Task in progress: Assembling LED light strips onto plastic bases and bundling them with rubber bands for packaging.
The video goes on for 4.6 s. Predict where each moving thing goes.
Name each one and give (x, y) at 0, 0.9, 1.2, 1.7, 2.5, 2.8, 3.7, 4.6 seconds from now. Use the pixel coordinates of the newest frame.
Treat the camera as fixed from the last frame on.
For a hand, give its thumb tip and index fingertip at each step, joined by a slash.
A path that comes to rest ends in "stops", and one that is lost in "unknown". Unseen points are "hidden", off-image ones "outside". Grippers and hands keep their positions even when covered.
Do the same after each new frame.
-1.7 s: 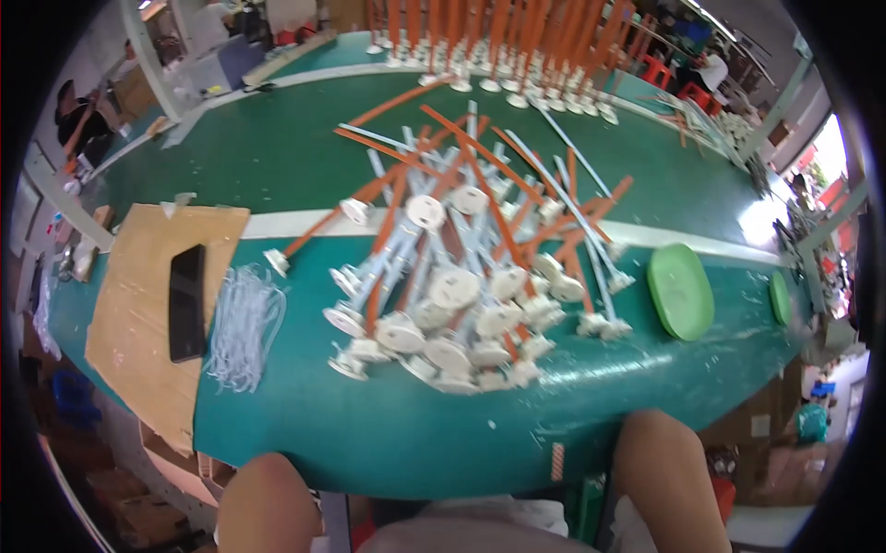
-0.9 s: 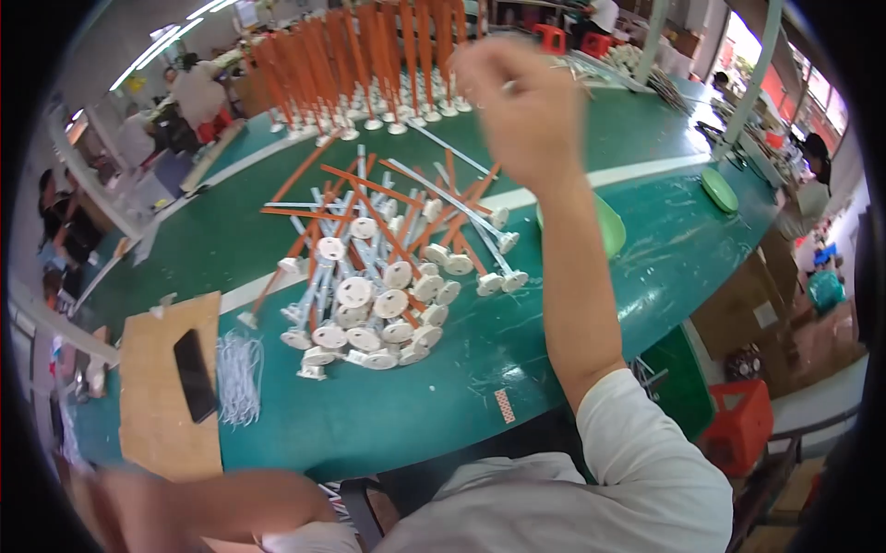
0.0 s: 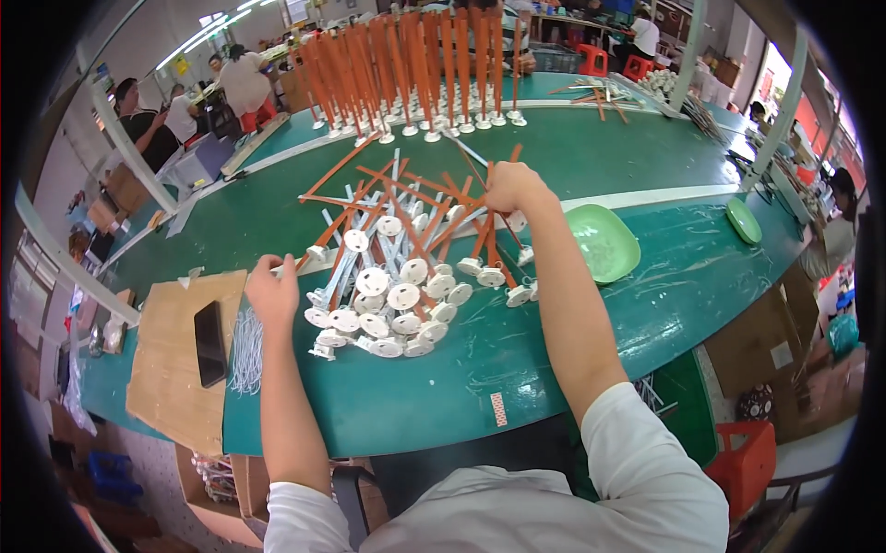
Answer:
bundle of LED strips on white bases: (501, 207) (491, 205) (483, 192) (551, 106) (427, 185) (454, 146) (434, 161) (402, 183)
right hand: (492, 203)/(498, 197) (495, 195)/(502, 190) (481, 177)/(484, 184) (548, 80)/(534, 100) (427, 195)/(438, 183) (438, 155)/(450, 155) (425, 169)/(432, 178) (392, 196)/(400, 197)

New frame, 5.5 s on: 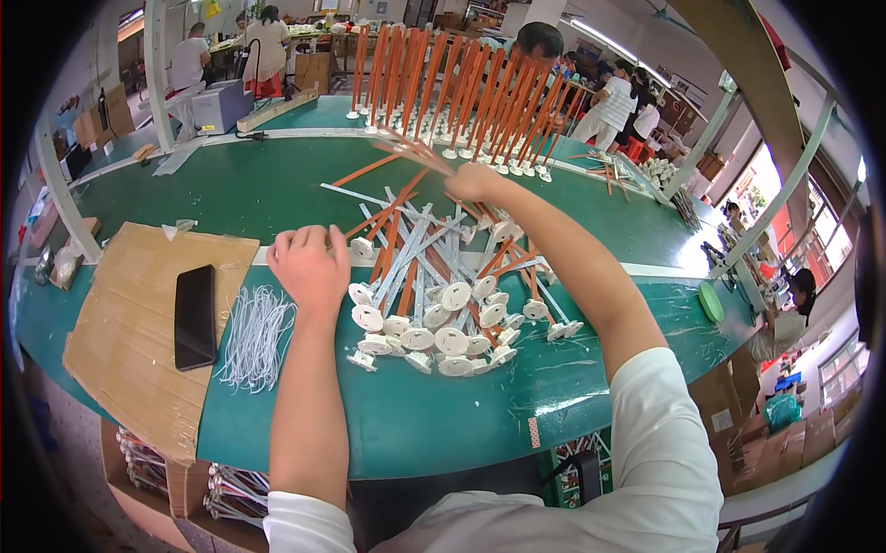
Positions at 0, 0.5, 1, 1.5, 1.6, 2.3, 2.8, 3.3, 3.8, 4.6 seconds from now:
bundle of LED strips on white bases: (455, 180) (465, 160) (425, 119) (399, 204) (423, 172) (606, 200) (582, 317) (559, 328) (538, 324) (531, 344)
left hand: (341, 233)/(329, 241) (376, 237)/(373, 221) (362, 230)/(348, 214) (363, 237)/(352, 235) (365, 233)/(356, 234) (342, 209)/(334, 211) (579, 375)/(570, 351) (584, 364)/(569, 354) (551, 370)/(541, 347) (539, 377)/(534, 365)
right hand: (448, 183)/(464, 191) (433, 155)/(436, 160) (401, 107)/(411, 136) (412, 221)/(409, 211) (430, 188)/(437, 188) (590, 177)/(562, 207) (566, 353)/(540, 307) (554, 390)/(557, 339) (553, 373)/(551, 347) (560, 385)/(567, 360)

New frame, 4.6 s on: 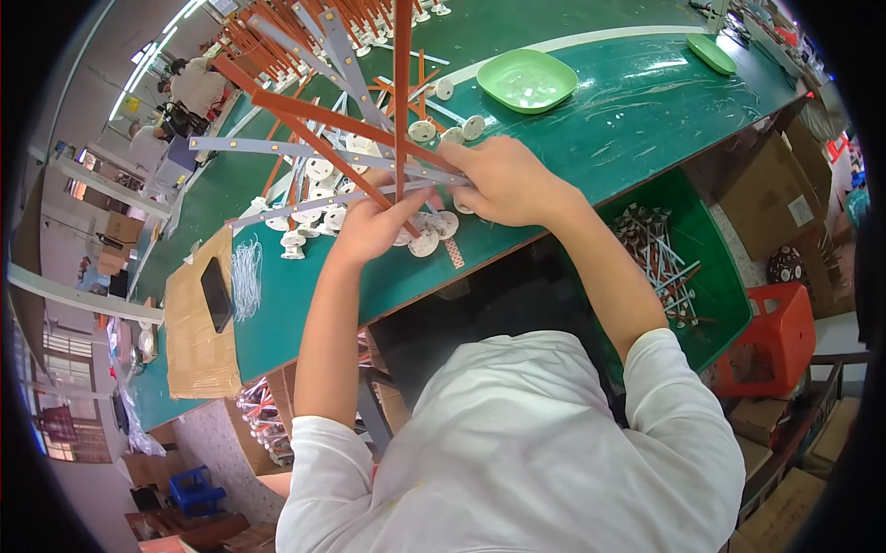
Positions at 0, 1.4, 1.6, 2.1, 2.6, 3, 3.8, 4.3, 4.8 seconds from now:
bundle of LED strips on white bases: (395, 166) (270, 260) (257, 252) (260, 217) (255, 235) (207, 294) (204, 290) (221, 273) (217, 273)
left hand: (426, 193)/(427, 183) (300, 250)/(306, 237) (280, 235)/(280, 225) (288, 183)/(282, 180) (270, 198)/(274, 203) (194, 268)/(195, 269) (208, 261)/(221, 264) (231, 233)/(211, 244) (207, 245)/(213, 241)
right hand: (458, 191)/(452, 162) (428, 165)/(398, 120) (428, 170)/(406, 137) (313, 249)/(304, 214) (395, 105)/(371, 99) (323, 121)/(315, 117) (232, 146)/(231, 143) (317, 283)/(297, 282) (296, 268)/(266, 258)

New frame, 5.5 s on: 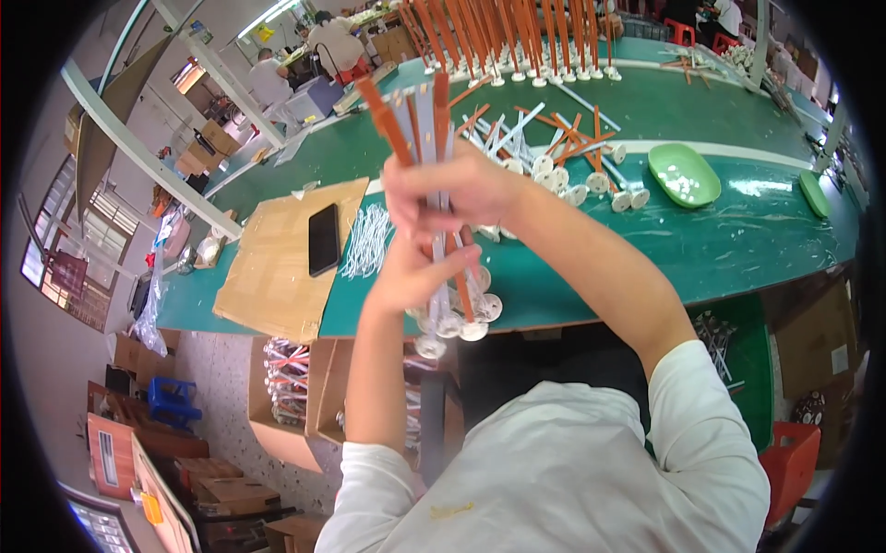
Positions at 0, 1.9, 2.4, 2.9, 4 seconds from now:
bundle of LED strips on white bases: (436, 214) (440, 241) (355, 311) (359, 295) (363, 295)
left hand: (472, 258)/(467, 234) (473, 289)/(450, 271) (339, 315)/(364, 311) (347, 299)/(371, 296) (350, 296)/(373, 294)
right hand: (393, 182)/(411, 210) (364, 253)/(387, 267) (344, 211)/(345, 212) (358, 220)/(359, 221) (376, 192)/(373, 196)

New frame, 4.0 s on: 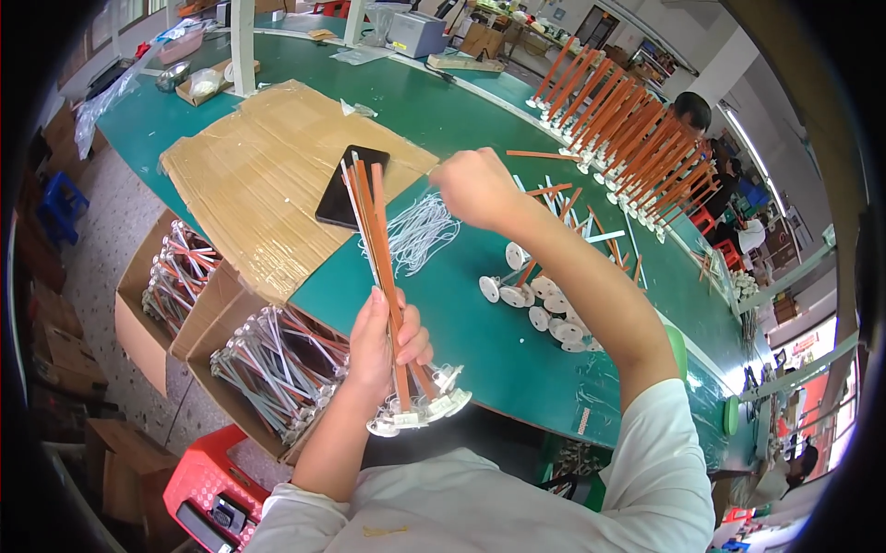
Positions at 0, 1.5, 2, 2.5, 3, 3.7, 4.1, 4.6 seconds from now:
bundle of LED strips on white bases: (388, 297) (560, 471) (561, 471) (568, 474) (576, 468) (571, 467) (572, 464) (551, 474)
white tie band: (432, 194) (538, 487) (545, 507) (565, 491) (565, 492) (567, 492) (566, 492) (540, 477)
left hand: (369, 288)/(401, 304) (559, 492)/(557, 493) (553, 498)/(554, 497) (563, 491)/(564, 498) (571, 477)/(554, 507) (568, 476)/(551, 501) (570, 483)/(561, 489) (553, 475)/(552, 462)
right hand: (456, 188)/(447, 187) (565, 506)/(569, 499) (553, 516)/(578, 495) (573, 501)/(584, 494) (569, 487)/(576, 483) (566, 495)/(578, 487) (559, 490)/(578, 484) (556, 482)/(545, 490)

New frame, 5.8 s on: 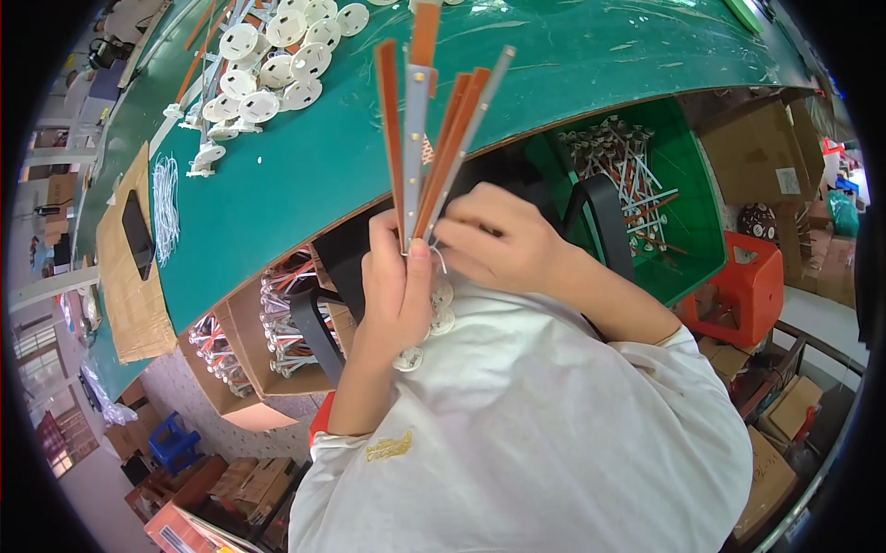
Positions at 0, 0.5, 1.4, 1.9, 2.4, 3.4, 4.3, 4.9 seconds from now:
bundle of LED strips on white bases: (417, 207) (400, 207) (384, 218) (374, 257) (154, 348) (278, 326) (334, 232) hidden
white tie band: (433, 252) (419, 248) (406, 244) hidden hidden hidden hidden hidden
left hand: (410, 236)/(412, 222) (398, 236)/(398, 221) (389, 236)/(392, 219) (360, 283)/(403, 235) (146, 360)/(173, 350) (271, 320)/(283, 312) (323, 231)/(325, 231) (236, 370)/(234, 364)
right hand: (454, 240)/(453, 226) (439, 240)/(437, 233) (428, 239)/(427, 215) (407, 293)/(412, 285) (363, 198)/(350, 168) (279, 254)/(225, 254) (265, 271)/(206, 268) (287, 276)/(228, 275)

